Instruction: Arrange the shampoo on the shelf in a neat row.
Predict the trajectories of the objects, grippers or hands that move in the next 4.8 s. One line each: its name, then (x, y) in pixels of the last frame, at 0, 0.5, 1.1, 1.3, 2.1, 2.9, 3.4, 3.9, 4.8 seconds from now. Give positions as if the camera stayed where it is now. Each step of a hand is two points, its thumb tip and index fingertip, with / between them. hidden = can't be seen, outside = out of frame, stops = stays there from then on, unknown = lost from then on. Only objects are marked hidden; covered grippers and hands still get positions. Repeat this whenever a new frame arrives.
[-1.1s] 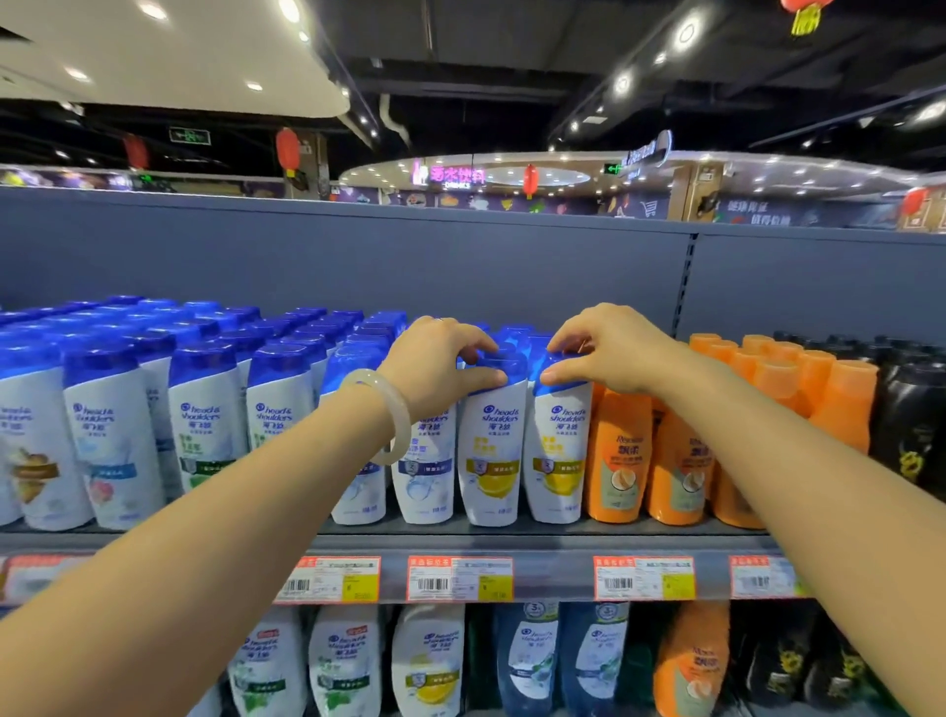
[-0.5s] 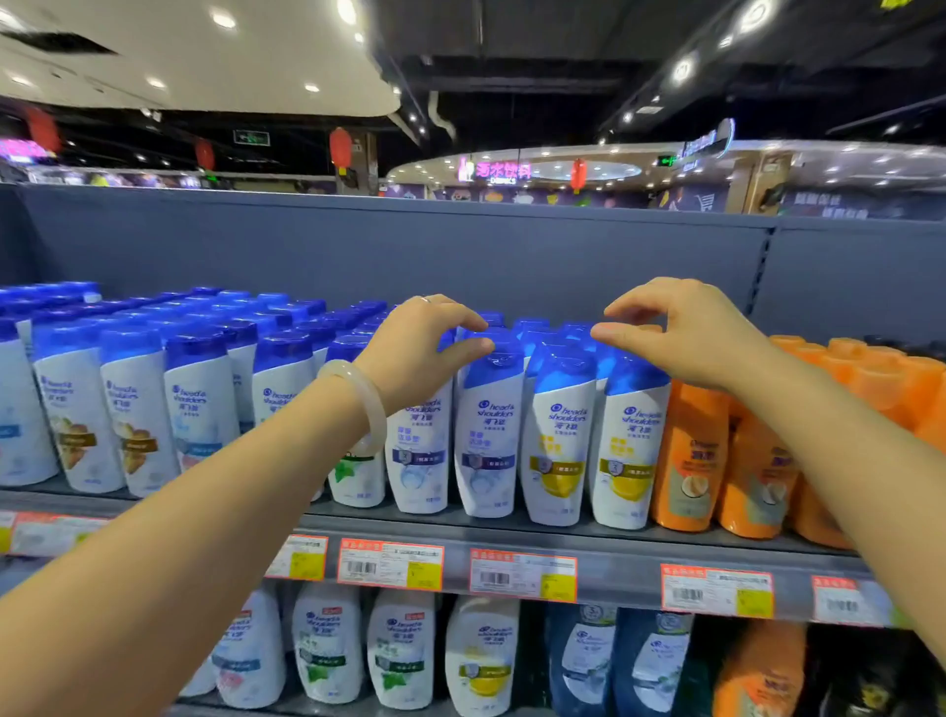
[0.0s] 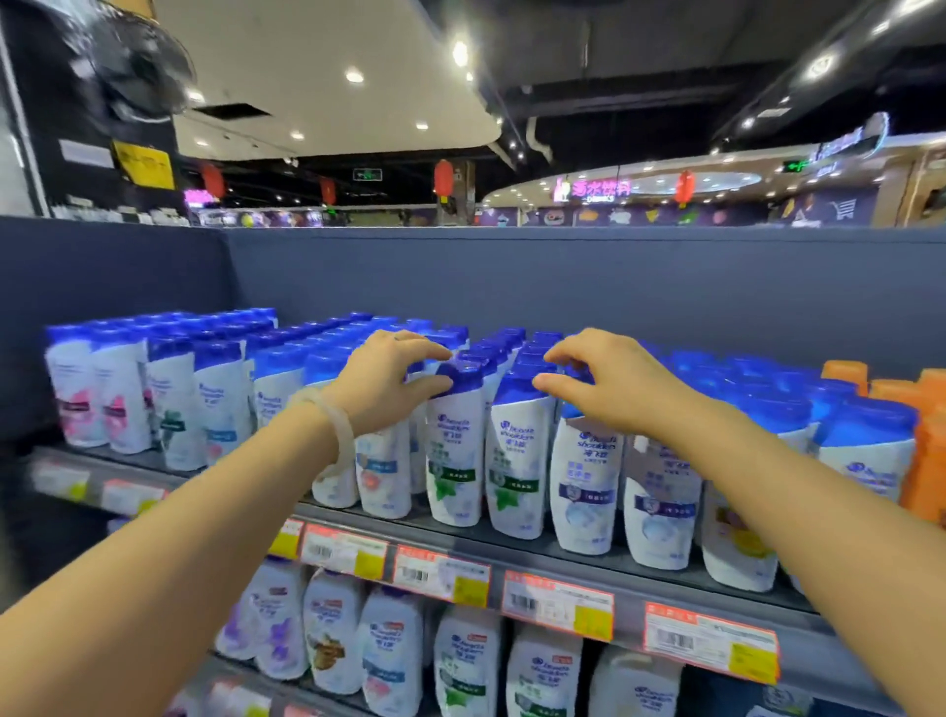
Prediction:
white shampoo bottle with green mint label: (455, 444) (455, 445) (450, 447) (450, 448) (452, 463) stops
white shampoo bottle with light blue floral label: (383, 446) (383, 446) (383, 446) (383, 446) (383, 446) (383, 446) (383, 446) (383, 446) (357, 436)
left hand: (446, 378)/(448, 355) (476, 379)/(471, 359) (477, 376)/(467, 364) (474, 374)/(467, 361) (484, 382)/(465, 341) (621, 396)/(616, 376) (623, 399)/(618, 370) (371, 328)/(371, 328) (259, 336)/(274, 322)
right hand: (532, 375)/(541, 359) (495, 388)/(527, 381) (494, 389)/(520, 382) (495, 390)/(521, 383) (576, 351)/(590, 358) (655, 410)/(657, 379) (658, 408)/(659, 381) (543, 362)/(546, 355) (358, 395)/(372, 358)

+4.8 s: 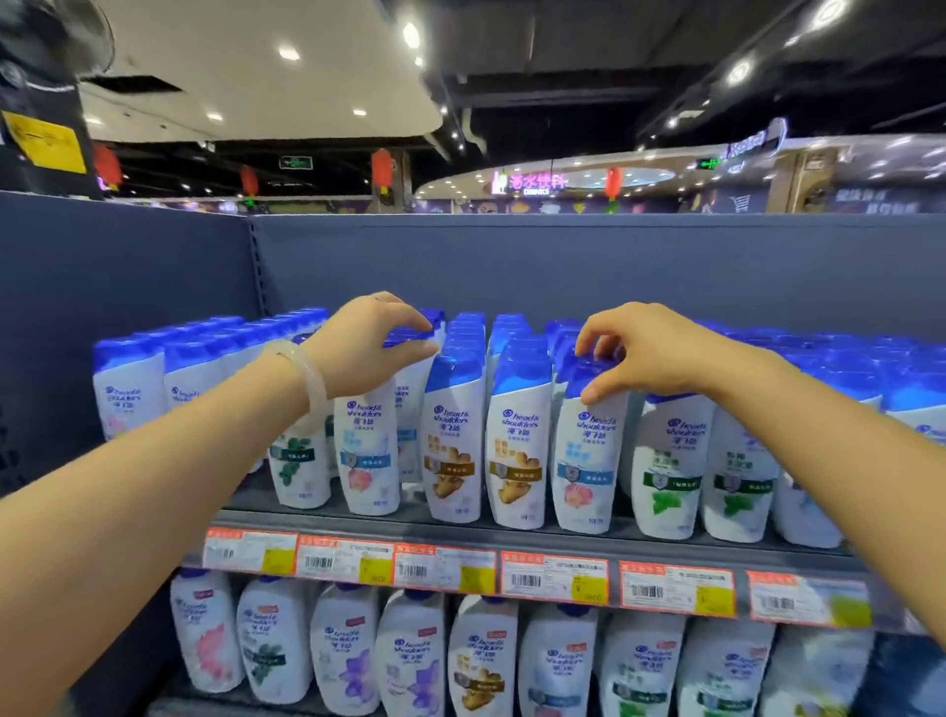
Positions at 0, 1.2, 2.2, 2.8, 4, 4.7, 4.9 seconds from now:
white shampoo bottle with light blue floral label: (588, 446) (580, 477) stops
white shampoo bottle with pink label: (195, 384) (195, 384) (201, 418) (189, 420) (182, 421) (180, 421) (174, 419)
white shampoo bottle with pink label: (130, 396) (130, 396) (130, 396) (130, 396) (119, 419) (107, 418) (103, 418)
left hand: (436, 339)/(433, 323) (388, 361)/(391, 344) (205, 359)/(225, 337) (205, 357)/(219, 338) (166, 351)/(156, 336) (164, 355)/(156, 335) (164, 354)/(153, 326)
right hand: (573, 401)/(571, 358) (390, 354)/(406, 338) (279, 341)/(304, 325) (192, 341)/(218, 328) (182, 347)/(181, 338) (184, 347)/(181, 336) (181, 346)/(188, 323)

